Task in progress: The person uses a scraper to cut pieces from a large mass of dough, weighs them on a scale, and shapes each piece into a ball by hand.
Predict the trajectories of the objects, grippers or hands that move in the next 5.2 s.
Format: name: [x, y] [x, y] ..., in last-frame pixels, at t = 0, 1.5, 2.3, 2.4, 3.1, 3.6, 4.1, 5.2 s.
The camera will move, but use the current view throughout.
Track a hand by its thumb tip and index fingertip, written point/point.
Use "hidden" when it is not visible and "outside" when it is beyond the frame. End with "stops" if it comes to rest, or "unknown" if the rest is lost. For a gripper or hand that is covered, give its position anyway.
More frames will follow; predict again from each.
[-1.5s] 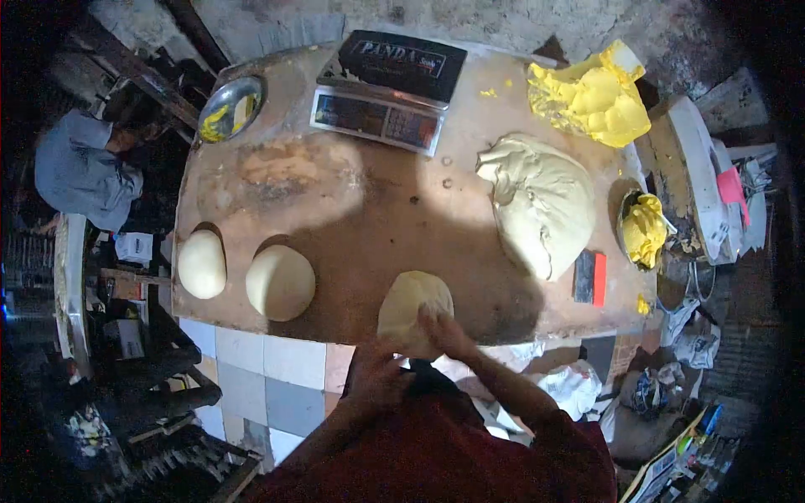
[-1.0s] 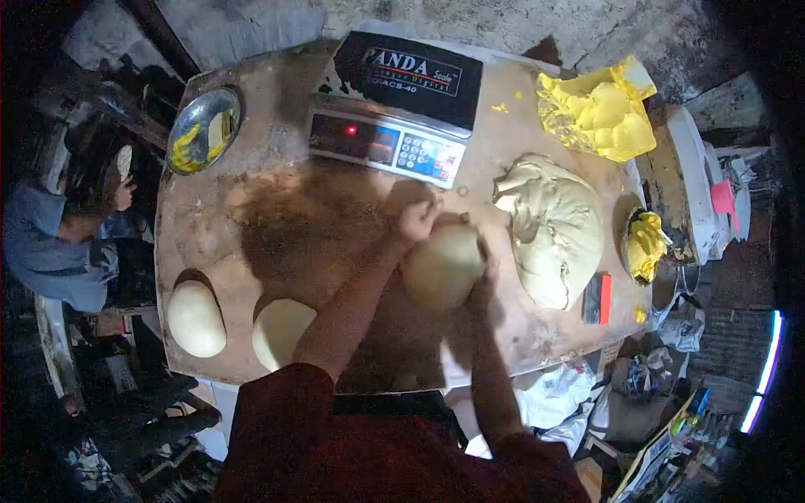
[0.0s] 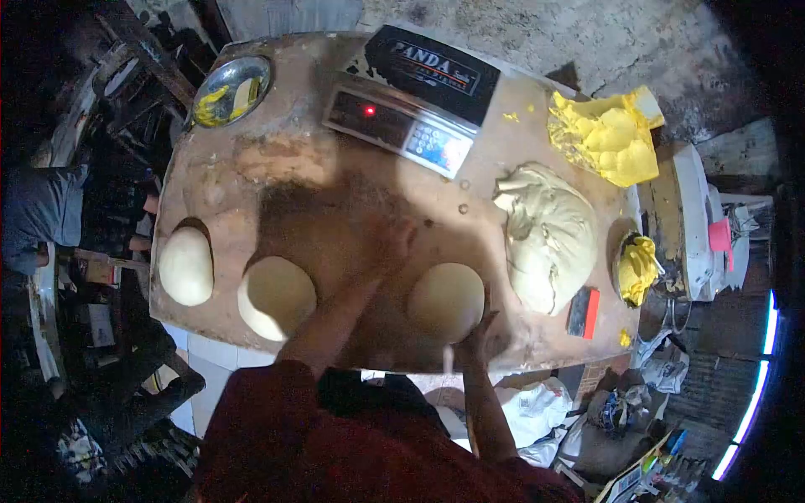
round dough ball: [445, 302] [391, 244] [441, 280] [427, 282] [213, 163] stops
red-handled dough scraper: [584, 312] [584, 312] [584, 312] [584, 312] [584, 312] [585, 307] [622, 311] [616, 320]
left hand: [418, 229]/[417, 229] [367, 175]/[377, 181] [397, 266]/[401, 262] [383, 266]/[394, 263] [200, 205]/[210, 196] [461, 368]/[454, 366] [544, 256]/[525, 227] [556, 324]/[545, 304]
right hand: [499, 308]/[488, 288] [398, 189]/[402, 173] [472, 279]/[446, 272] [450, 256]/[423, 249] [561, 282]/[560, 274] [584, 315]/[600, 320] [615, 318]/[621, 308] [619, 329]/[624, 313]

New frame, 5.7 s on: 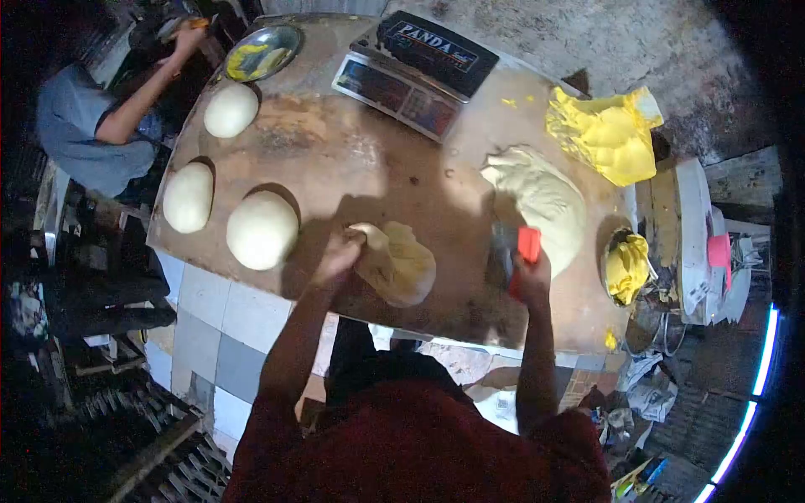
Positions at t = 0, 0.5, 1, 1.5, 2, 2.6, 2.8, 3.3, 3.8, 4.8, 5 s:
red-handled dough scraper: [513, 255] [348, 195] [579, 383] [544, 371] [573, 377] [486, 225] [500, 152] [582, 238] [587, 360] [532, 158] [563, 207]
portion of pale dough: [396, 262] [335, 183] [433, 39] stops
small dough piece: hidden hidden hidden hidden hidden [471, 263] [394, 130] hidden hidden hidden hidden
left hand: [374, 241]/[373, 231] [349, 151]/[352, 136] [441, 49]/[458, 29] [405, 61]/[396, 57] [542, 251]/[533, 227] [468, 272]/[465, 265] [377, 142]/[373, 135] [466, 26]/[463, 20] [551, 271]/[543, 250] [377, 69]/[375, 58] [457, 36]/[450, 32]
right hand: [512, 254]/[515, 244] [366, 208]/[373, 198] [588, 381]/[600, 390] [555, 365]/[563, 370] [583, 376]/[587, 376] [488, 228]/[491, 219] [501, 157]/[506, 151] [592, 236]/[600, 238] [594, 360]/[597, 361] [531, 159]/[542, 152] [568, 206]/[583, 199]

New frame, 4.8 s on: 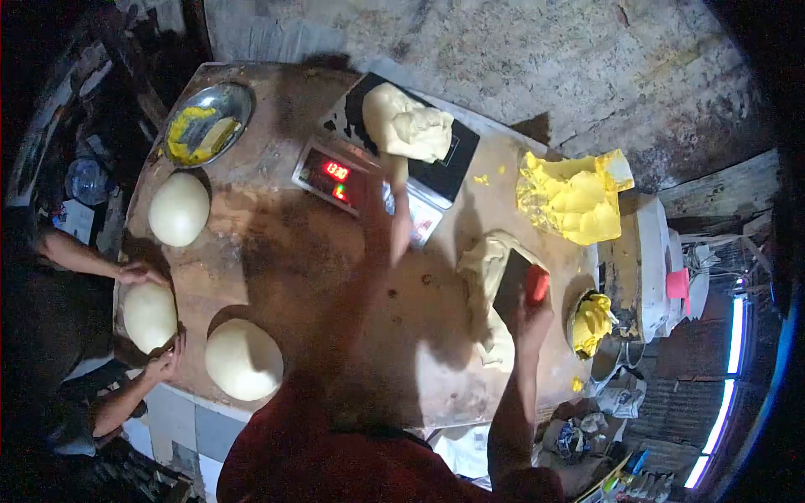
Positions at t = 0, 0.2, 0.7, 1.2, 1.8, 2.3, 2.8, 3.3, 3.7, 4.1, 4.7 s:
red-handled dough scraper: [522, 289] [545, 327] [563, 412] [475, 345] [533, 330] [555, 414] [512, 375] [499, 283] [529, 330] [539, 400] [522, 434]
left hand: [362, 205]/[357, 184] [448, 135]/[438, 125] [513, 343]/[506, 322] [449, 363]/[448, 353] [495, 231]/[489, 199] [520, 345]/[511, 323] [464, 357]/[460, 352] [397, 157]/[387, 148] [405, 115]/[399, 101] [431, 337]/[419, 322] [475, 272]/[465, 258]
right hand: [520, 292]/[532, 280] [550, 329]/[564, 317] [568, 412]/[574, 408] [477, 350]/[486, 335] [538, 331]/[546, 323] [563, 414]/[565, 411] [510, 385]/[517, 378] [501, 284]/[509, 276] [540, 328]/[541, 324] [549, 400]/[547, 397] [534, 434]/[531, 434]

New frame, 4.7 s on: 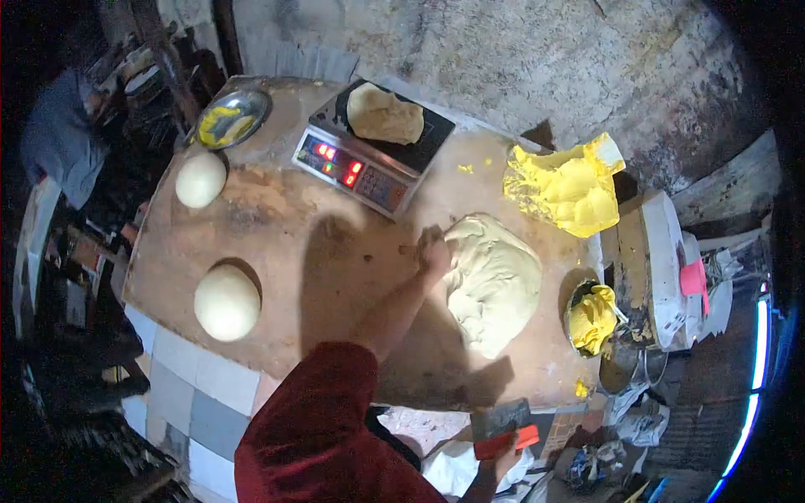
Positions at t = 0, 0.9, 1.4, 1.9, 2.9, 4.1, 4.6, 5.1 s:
red-handled dough scraper: [504, 429] [475, 280] [518, 368] [484, 339] [479, 275] [550, 350] stops
portion of pale dough: [384, 114] [384, 114] [384, 114] [384, 114] [384, 114] [385, 112] [410, 114] [594, 72]
left hand: [452, 245]/[442, 231] [398, 107]/[392, 92] [429, 255]/[427, 245] [428, 258]/[422, 253] [397, 120]/[391, 105] [309, 116]/[310, 117] [332, 118]/[327, 103] [335, 123]/[327, 106]
right hand: [518, 429]/[515, 430] [475, 267]/[487, 259] [528, 366]/[535, 361] [484, 344]/[493, 334] [491, 261]/[497, 261] [339, 111]/[369, 83] [419, 94]/[413, 92] [552, 73]/[585, 71]

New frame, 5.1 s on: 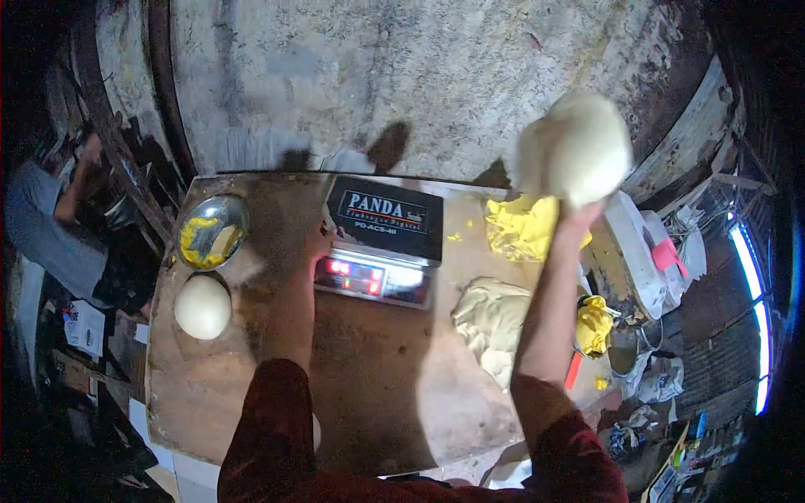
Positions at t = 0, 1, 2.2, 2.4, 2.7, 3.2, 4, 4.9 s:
portion of pale dough: [576, 148] [416, 414] [431, 437] [429, 418] [418, 374] [430, 426] [433, 369] [415, 401]
left hand: [337, 230]/[322, 211] [442, 462]/[436, 450] [423, 456]/[423, 443] [390, 421]/[398, 409] [412, 329]/[401, 312] [446, 456]/[432, 437] [431, 335]/[434, 319] [408, 380]/[405, 369]
right hand: [559, 174]/[579, 161] [419, 398]/[413, 396] [443, 453]/[442, 437] [489, 431]/[481, 416] [433, 371]/[445, 365] [452, 433]/[447, 422] [432, 365]/[447, 336] [441, 433]/[459, 399]

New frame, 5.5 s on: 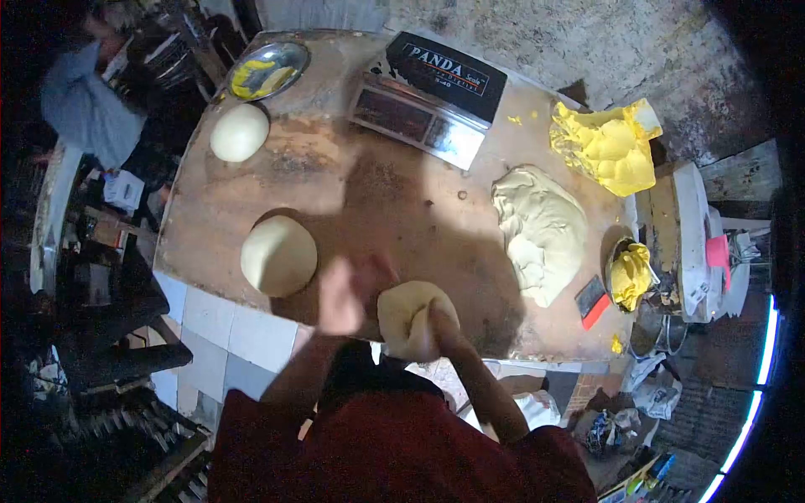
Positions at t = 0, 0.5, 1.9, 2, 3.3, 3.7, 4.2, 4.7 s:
portion of pale dough: [415, 319] [427, 245] [411, 232] [421, 228] [408, 236] [430, 272] [188, 208] [205, 224]
left hand: [364, 272]/[391, 260] [424, 199]/[419, 189] [375, 159]/[388, 165] [383, 165]/[389, 169] [393, 206]/[394, 201] [403, 221]/[407, 218] [162, 224]/[176, 200] [320, 280]/[302, 271]
right hand: [428, 311]/[421, 308] [462, 254]/[473, 237] [426, 162]/[423, 172] [432, 152]/[422, 169] [425, 197]/[420, 197] [480, 267]/[457, 247] [421, 126]/[399, 109] [559, 352]/[565, 353]

